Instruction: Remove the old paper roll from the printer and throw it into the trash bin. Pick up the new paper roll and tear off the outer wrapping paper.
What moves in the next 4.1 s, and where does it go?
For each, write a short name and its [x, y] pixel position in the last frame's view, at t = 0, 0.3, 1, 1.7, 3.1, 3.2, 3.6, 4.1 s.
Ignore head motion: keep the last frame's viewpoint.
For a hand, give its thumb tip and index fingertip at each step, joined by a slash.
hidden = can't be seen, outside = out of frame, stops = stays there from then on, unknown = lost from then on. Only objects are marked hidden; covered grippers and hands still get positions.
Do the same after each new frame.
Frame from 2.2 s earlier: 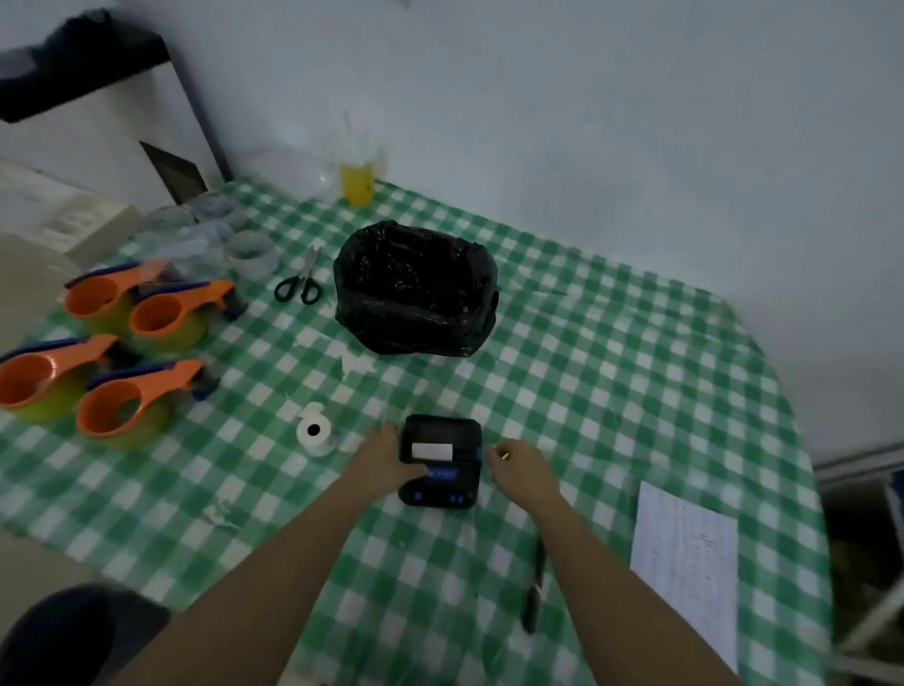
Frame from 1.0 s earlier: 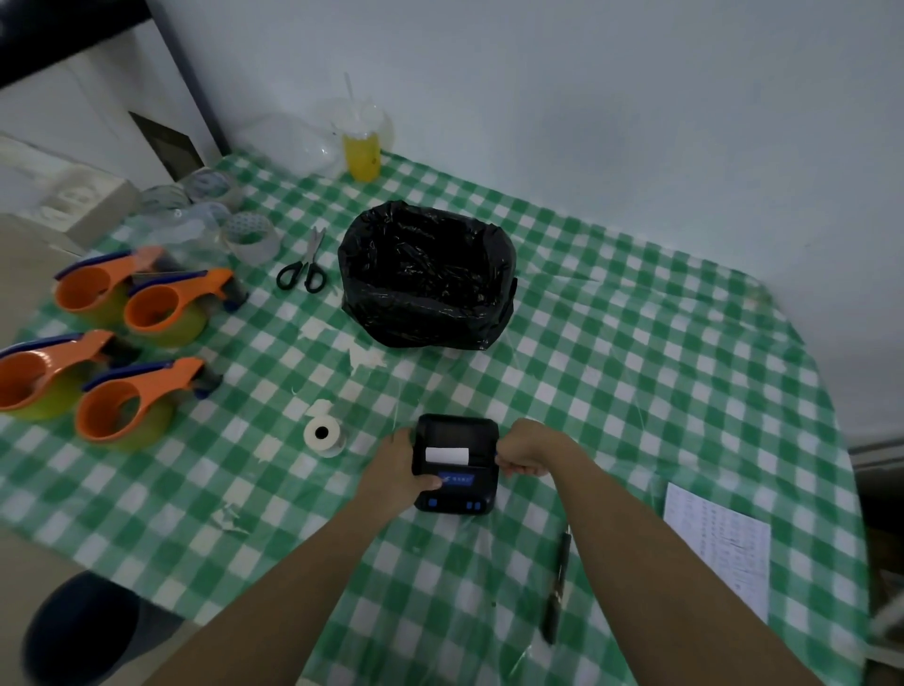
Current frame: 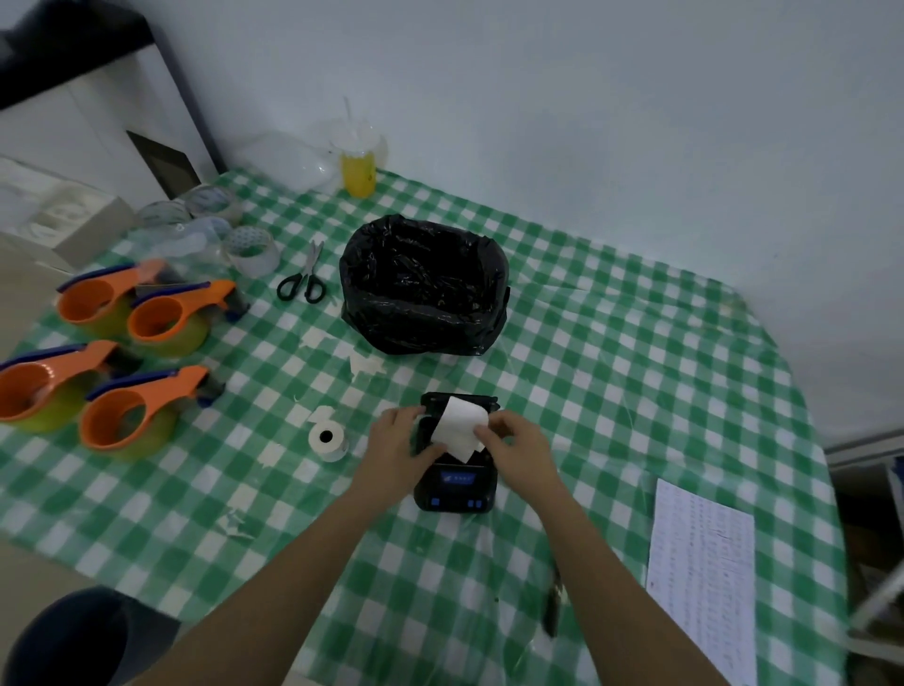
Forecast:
small used paper roll: [459, 427] [442, 340] [434, 287] stops
full white paper roll: [328, 440] [328, 440] [328, 440] [334, 426] [437, 422] [438, 421] [402, 365] [385, 300]
small red and white wrapper seal: hidden hidden hidden hidden [445, 417] [444, 415] [444, 350] [437, 276]
left hand: [442, 445]/[422, 410] [444, 353]/[440, 359] [382, 356]/[364, 342] [354, 424]/[330, 416] [435, 385]/[438, 408] [430, 380]/[439, 404] [385, 335]/[398, 352] [370, 279]/[378, 306]
right hand: [476, 427]/[476, 430] [488, 331]/[484, 324] [469, 338]/[459, 341] [438, 403]/[426, 402] [456, 401]/[452, 403] [459, 397]/[453, 405] [468, 345]/[456, 344] [441, 273]/[443, 276]

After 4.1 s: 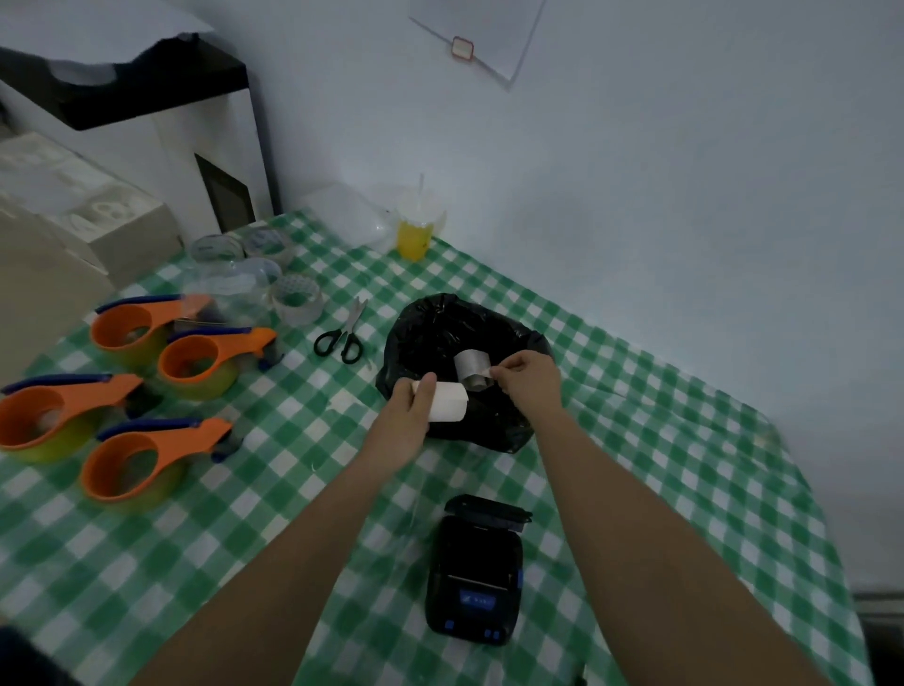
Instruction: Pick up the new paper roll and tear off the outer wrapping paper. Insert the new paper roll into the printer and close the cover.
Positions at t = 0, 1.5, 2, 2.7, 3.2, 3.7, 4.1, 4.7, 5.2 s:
full white paper roll: [445, 402] [527, 576] [520, 576] [534, 566] [535, 534] [520, 557] [486, 556] [483, 555] [483, 564]
left hand: [431, 374]/[429, 397] [513, 531]/[492, 517] [511, 548]/[510, 528] [513, 527]/[526, 539] [523, 510]/[527, 508] [506, 527]/[507, 532] [455, 515]/[453, 501] [464, 518]/[472, 506] [451, 572]/[459, 561]
right hand: [495, 370]/[497, 373] [494, 580]/[523, 503] [518, 582]/[523, 572] [537, 551]/[548, 560] [552, 533]/[557, 542] [526, 546]/[528, 555] [497, 562]/[498, 562] [494, 600]/[491, 589] [492, 601]/[492, 601]

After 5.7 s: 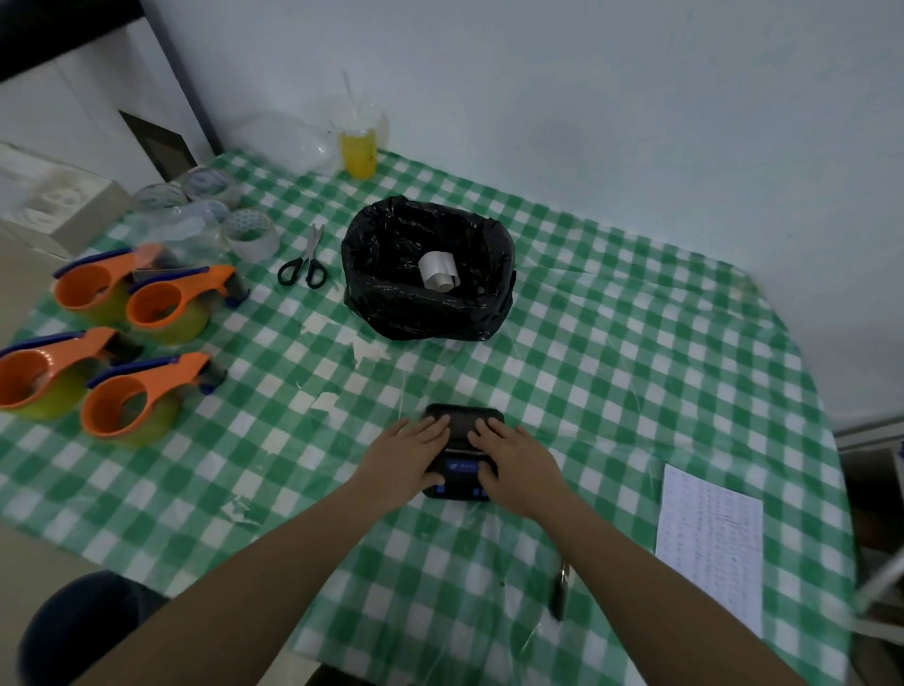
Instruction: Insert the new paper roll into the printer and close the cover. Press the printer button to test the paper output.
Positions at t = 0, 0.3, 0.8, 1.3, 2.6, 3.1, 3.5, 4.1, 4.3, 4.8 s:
full white paper roll: [468, 452] [472, 470] stops
left hand: [444, 470]/[450, 419] [446, 473]/[447, 419] [440, 485]/[424, 419] stops
right hand: [480, 458]/[470, 425] [487, 448]/[476, 416] [493, 478]/[504, 440] [493, 479]/[503, 441] [493, 478]/[503, 440] [493, 478]/[503, 440] [493, 478]/[503, 440] [495, 484]/[504, 449] [498, 497]/[500, 461] [500, 494]/[500, 460]

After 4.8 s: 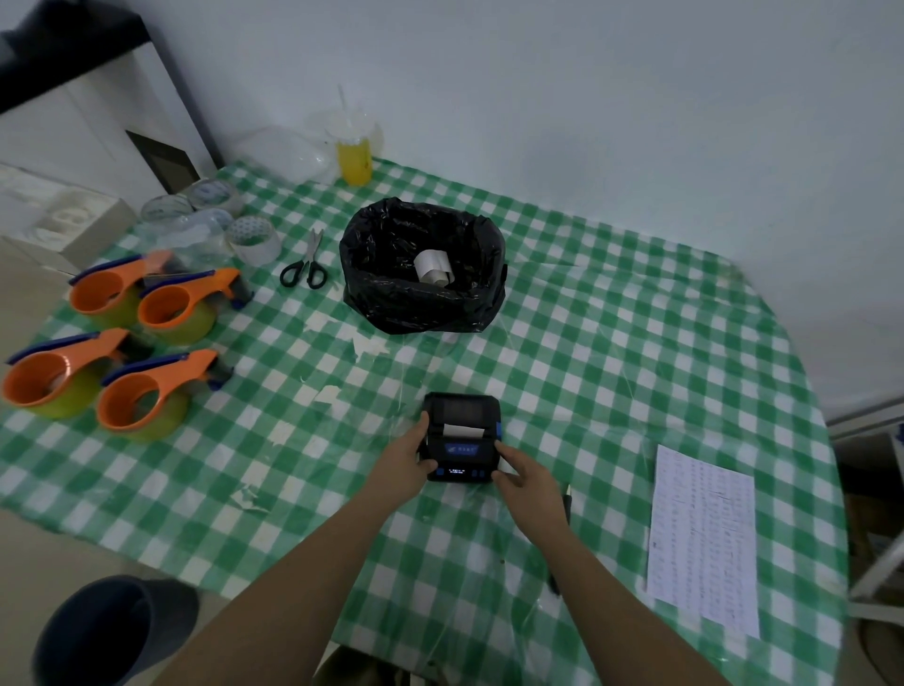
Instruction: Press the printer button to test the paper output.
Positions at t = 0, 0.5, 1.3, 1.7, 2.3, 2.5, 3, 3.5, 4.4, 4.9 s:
left hand: [433, 462]/[420, 410] [432, 462]/[421, 411] [432, 461]/[420, 409] [432, 462]/[420, 410] [432, 463]/[420, 409] [431, 464]/[420, 410] [432, 463]/[421, 410] [432, 463]/[422, 410] [433, 463]/[419, 409] [429, 444]/[423, 420]
right hand: [497, 474]/[496, 443] [485, 477]/[494, 444] [486, 470]/[494, 447] [485, 469]/[494, 446] [486, 469]/[494, 446] [485, 469]/[494, 446] [486, 469]/[494, 445] [502, 463]/[497, 447] [502, 464]/[497, 447] [505, 452]/[499, 437]

